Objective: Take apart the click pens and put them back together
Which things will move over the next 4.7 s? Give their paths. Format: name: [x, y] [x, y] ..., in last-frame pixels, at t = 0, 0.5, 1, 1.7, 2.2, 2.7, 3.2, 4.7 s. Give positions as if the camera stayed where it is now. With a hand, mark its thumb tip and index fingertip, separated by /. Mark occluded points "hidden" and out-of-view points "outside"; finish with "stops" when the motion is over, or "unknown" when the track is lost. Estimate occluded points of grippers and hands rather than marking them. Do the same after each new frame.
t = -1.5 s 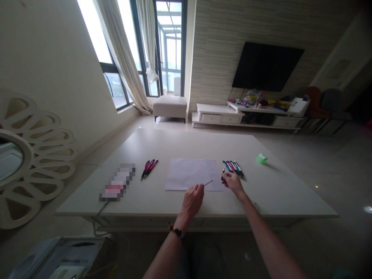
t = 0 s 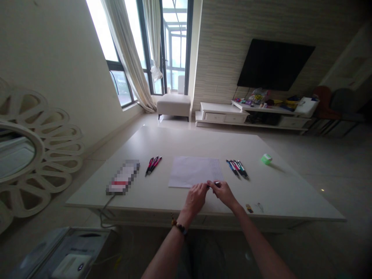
teal click pen: [208, 184] [208, 186] [208, 186] [208, 186] [209, 186] [209, 187] [210, 187] [251, 183]
black pen grip section: [216, 184] [213, 184] [212, 184] [213, 185] [213, 185] [213, 186] [214, 185] [237, 193]
right hand: [209, 184]/[213, 192] [213, 183]/[212, 182] [214, 182]/[214, 184] [215, 183]/[215, 183] [215, 184]/[212, 182] [214, 182]/[216, 186] [214, 181]/[212, 181] [261, 174]/[249, 184]

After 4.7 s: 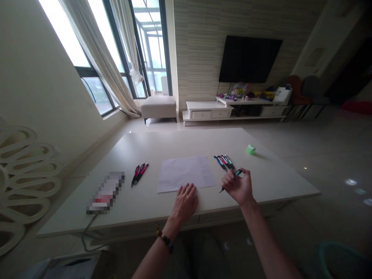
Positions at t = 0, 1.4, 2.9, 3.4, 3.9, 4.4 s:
teal click pen: [234, 177] [214, 177] [233, 162] stops
black pen grip section: [223, 188] [208, 181] hidden hidden hidden hidden
pink click pen barrel: [137, 170] [137, 170] [137, 170] [137, 170] [137, 172] [163, 173]
left hand: [196, 197]/[198, 187] [195, 198]/[198, 188] [194, 198]/[198, 189] [171, 182]/[172, 178] [145, 181]/[140, 179] [162, 181]/[162, 186]
right hand: [243, 167]/[233, 178] [208, 178]/[207, 182] [236, 164]/[236, 163] [246, 180]/[244, 177] [244, 182]/[241, 180] [232, 184]/[228, 182]

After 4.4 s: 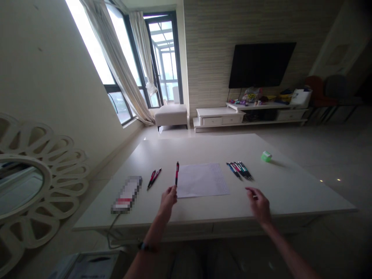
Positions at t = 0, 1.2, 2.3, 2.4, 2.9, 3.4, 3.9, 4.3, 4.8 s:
pink click pen barrel: [177, 177] [205, 194] [203, 196] [204, 197] [205, 197] [204, 199] [204, 198] [202, 195] [197, 191]
black pen grip section: [177, 167] [210, 191] [209, 195] [209, 195] [211, 196] [211, 197] [212, 198] [219, 188] [218, 187]
left hand: [177, 184]/[176, 189] [204, 198]/[205, 199] [200, 199]/[204, 200] [201, 200]/[204, 201] [203, 201]/[205, 202] [203, 201]/[206, 202] [202, 200]/[205, 202] [199, 198]/[204, 195] [195, 194]/[198, 189]
right hand: [246, 191]/[243, 189] [213, 187]/[214, 197] [210, 191]/[211, 197] [211, 192]/[211, 196] [212, 194]/[213, 197] [212, 195]/[212, 197] [213, 192]/[214, 197] [222, 187]/[223, 184] [219, 185]/[221, 185]

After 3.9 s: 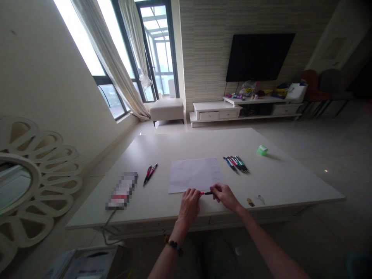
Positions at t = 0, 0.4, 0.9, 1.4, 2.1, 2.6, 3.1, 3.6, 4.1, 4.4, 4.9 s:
pink click pen barrel: [201, 194] [199, 190] [194, 186] [196, 190] [194, 190] [197, 191] [196, 194] [207, 192] [205, 185] stops
black pen grip section: [209, 193] [216, 183] [215, 182] [209, 184] [216, 188] stops
thin pen ink refill: hidden [209, 187] [206, 184] [202, 187] [197, 181] [198, 182] [198, 183] [209, 186] [212, 191] stops
small metal pen spring: hidden hidden hidden hidden hidden [198, 180] [220, 185] hidden hidden hidden hidden
left hand: [200, 195]/[202, 197] [197, 194]/[202, 190] [192, 190]/[195, 185] [197, 191]/[197, 193] [194, 190]/[196, 193] [197, 192]/[198, 195] [197, 194]/[199, 199] [207, 192]/[206, 195] [198, 189]/[199, 186] [162, 205]/[160, 205] [202, 185]/[198, 180]
right hand: [211, 187]/[211, 192] [219, 182]/[221, 179] [217, 180]/[218, 180] [211, 182]/[212, 181] [214, 190]/[217, 188] [198, 180]/[197, 184] [221, 185]/[224, 190] [230, 183]/[229, 187] stops

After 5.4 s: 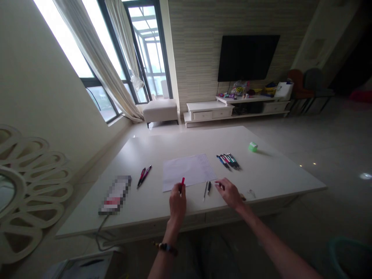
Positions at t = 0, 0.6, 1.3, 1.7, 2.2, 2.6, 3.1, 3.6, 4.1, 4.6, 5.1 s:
thin pen ink refill: [206, 190] [193, 185] [188, 182] [187, 181] [185, 181] [183, 180] [182, 181] [189, 178] [192, 181] stops
small metal pen spring: hidden hidden hidden hidden hidden [219, 190] [217, 190] [210, 179] [192, 173] [191, 176] [186, 180]
left hand: [185, 186]/[184, 186] [184, 189]/[184, 188] [185, 191]/[186, 189] [185, 191]/[186, 189] [184, 191]/[186, 189] [183, 190]/[183, 187] [184, 191]/[185, 188] [187, 193]/[187, 189] stops
right hand: [217, 186]/[214, 185] [200, 191]/[199, 194] [193, 181]/[185, 184] [190, 179]/[185, 181] [188, 181]/[179, 184] [221, 183]/[222, 182] [217, 190]/[218, 189] [210, 181]/[210, 179] [194, 173]/[193, 171] [193, 175]/[192, 174] [187, 181]/[187, 176]

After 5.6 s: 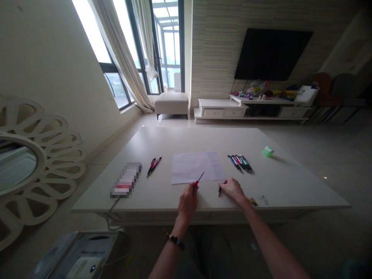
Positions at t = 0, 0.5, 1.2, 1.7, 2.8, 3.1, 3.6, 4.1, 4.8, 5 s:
black pen grip section: [220, 189] [220, 175] [212, 165] [211, 168] [207, 183] [205, 186] [207, 186] [206, 186] [208, 187] [209, 189]
right hand: [219, 182]/[223, 189] [219, 171]/[215, 170] [212, 167]/[208, 168] [210, 172]/[206, 170] [204, 183]/[205, 187] [207, 183]/[208, 194] [209, 184]/[211, 191] [210, 184]/[212, 193] [212, 185]/[214, 195] [213, 186]/[215, 197]

